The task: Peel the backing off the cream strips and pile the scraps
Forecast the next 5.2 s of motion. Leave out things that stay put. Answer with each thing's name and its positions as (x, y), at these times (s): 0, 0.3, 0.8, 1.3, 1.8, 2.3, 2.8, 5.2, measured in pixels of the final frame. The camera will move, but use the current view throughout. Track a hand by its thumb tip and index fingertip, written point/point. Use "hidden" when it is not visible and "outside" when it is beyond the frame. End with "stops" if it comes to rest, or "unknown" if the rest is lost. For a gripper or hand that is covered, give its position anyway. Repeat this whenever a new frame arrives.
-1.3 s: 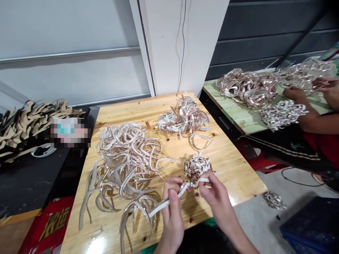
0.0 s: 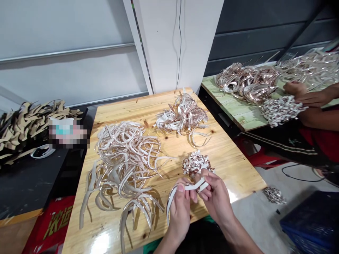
cream and rose-gold strip: (185, 187) (183, 187) (185, 196) (185, 192) (188, 189) (189, 189) (186, 195) hidden
left hand: (179, 181)/(190, 197) (174, 183)/(186, 196) (191, 194)/(191, 201) (190, 187)/(197, 196) (188, 187)/(194, 194) (184, 188)/(191, 195) (192, 188)/(195, 203) unknown
right hand: (201, 174)/(209, 189) (209, 169)/(207, 183) (192, 190)/(198, 203) (200, 184)/(202, 200) (209, 174)/(215, 189) (215, 170)/(214, 181) (210, 187)/(206, 196) (231, 160)/(223, 164)

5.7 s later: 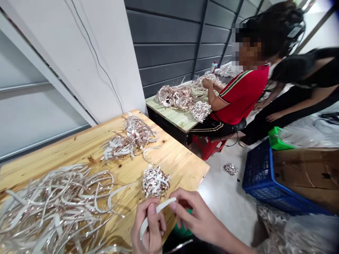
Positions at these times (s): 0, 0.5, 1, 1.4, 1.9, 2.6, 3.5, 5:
cream and rose-gold strip: (148, 217) (138, 223) (177, 214) (163, 226) (158, 232) (157, 230) (147, 233) (165, 221)
left hand: (151, 204)/(155, 203) (164, 201)/(169, 208) (166, 201)/(171, 197) (163, 199)/(170, 202) (164, 200)/(170, 203) (162, 201)/(168, 203) (162, 201)/(170, 207) (148, 230)/(165, 235)
right hand: (169, 205)/(166, 208) (169, 200)/(165, 209) (165, 193)/(166, 199) (164, 192)/(167, 200) (168, 198)/(169, 202) (165, 197)/(165, 202) (167, 198)/(172, 203) (179, 196)/(180, 210)

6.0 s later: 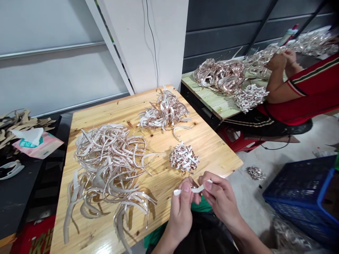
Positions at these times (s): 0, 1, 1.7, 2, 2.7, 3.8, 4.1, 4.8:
cream and rose-gold strip: (195, 190) (187, 187) (170, 182) (169, 196) (159, 205) (166, 193) (170, 196) (179, 188)
left hand: (186, 183)/(194, 199) (181, 181)/(189, 193) (156, 187)/(170, 190) (157, 202)/(171, 201) (168, 189)/(171, 201) (156, 192)/(171, 194) unknown
right hand: (202, 179)/(206, 197) (198, 164)/(202, 179) (209, 168)/(195, 175) (174, 189)/(178, 196) (169, 192)/(173, 205) (183, 169)/(188, 183) (180, 183)/(182, 201) (190, 163)/(194, 178)

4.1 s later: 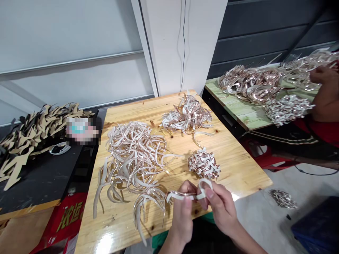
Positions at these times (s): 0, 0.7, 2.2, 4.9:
cream and rose-gold strip: (194, 197) (202, 191) (182, 199) hidden
right hand: (205, 187)/(205, 205) (217, 168)/(220, 184) (187, 207)/(192, 201) (209, 133)/(209, 131)

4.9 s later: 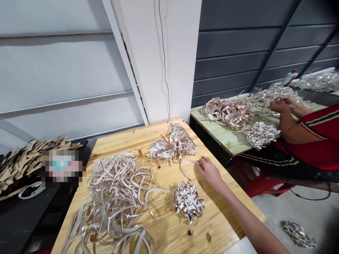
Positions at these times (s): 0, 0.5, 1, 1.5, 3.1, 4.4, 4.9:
cream and rose-gold strip: (182, 162) (198, 164) (196, 200) outside outside (154, 223) (153, 249)
right hand: (196, 163)/(197, 160) (212, 164)/(209, 162) (213, 187)/(210, 182) (181, 222)/(179, 229) (160, 217)/(156, 220) (167, 207)/(163, 216) (172, 209)/(170, 212)

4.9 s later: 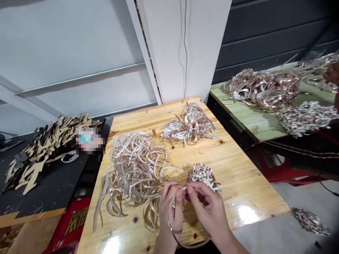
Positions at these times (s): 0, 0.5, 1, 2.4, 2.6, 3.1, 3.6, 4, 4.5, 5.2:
cream and rose-gold strip: (172, 226) (182, 229) (181, 231) (177, 201) (176, 203) (182, 221) (180, 211) (180, 218) (183, 212) (188, 203)
left hand: (178, 191)/(189, 191) (184, 196)/(191, 189) (181, 196)/(189, 195) (180, 220)/(180, 234) (175, 221)/(180, 235) (169, 210)/(180, 228) (157, 209)/(171, 224) (182, 219)/(179, 225) (177, 200)/(180, 217) (173, 191)/(177, 207)
right hand: (188, 188)/(184, 190) (193, 192)/(190, 197) (193, 195)/(192, 198) (185, 227)/(186, 237) (182, 230)/(185, 240) (190, 217)/(191, 227) (195, 196)/(191, 207) (180, 213)/(186, 226) (181, 209)/(187, 221) (199, 189)/(205, 205)

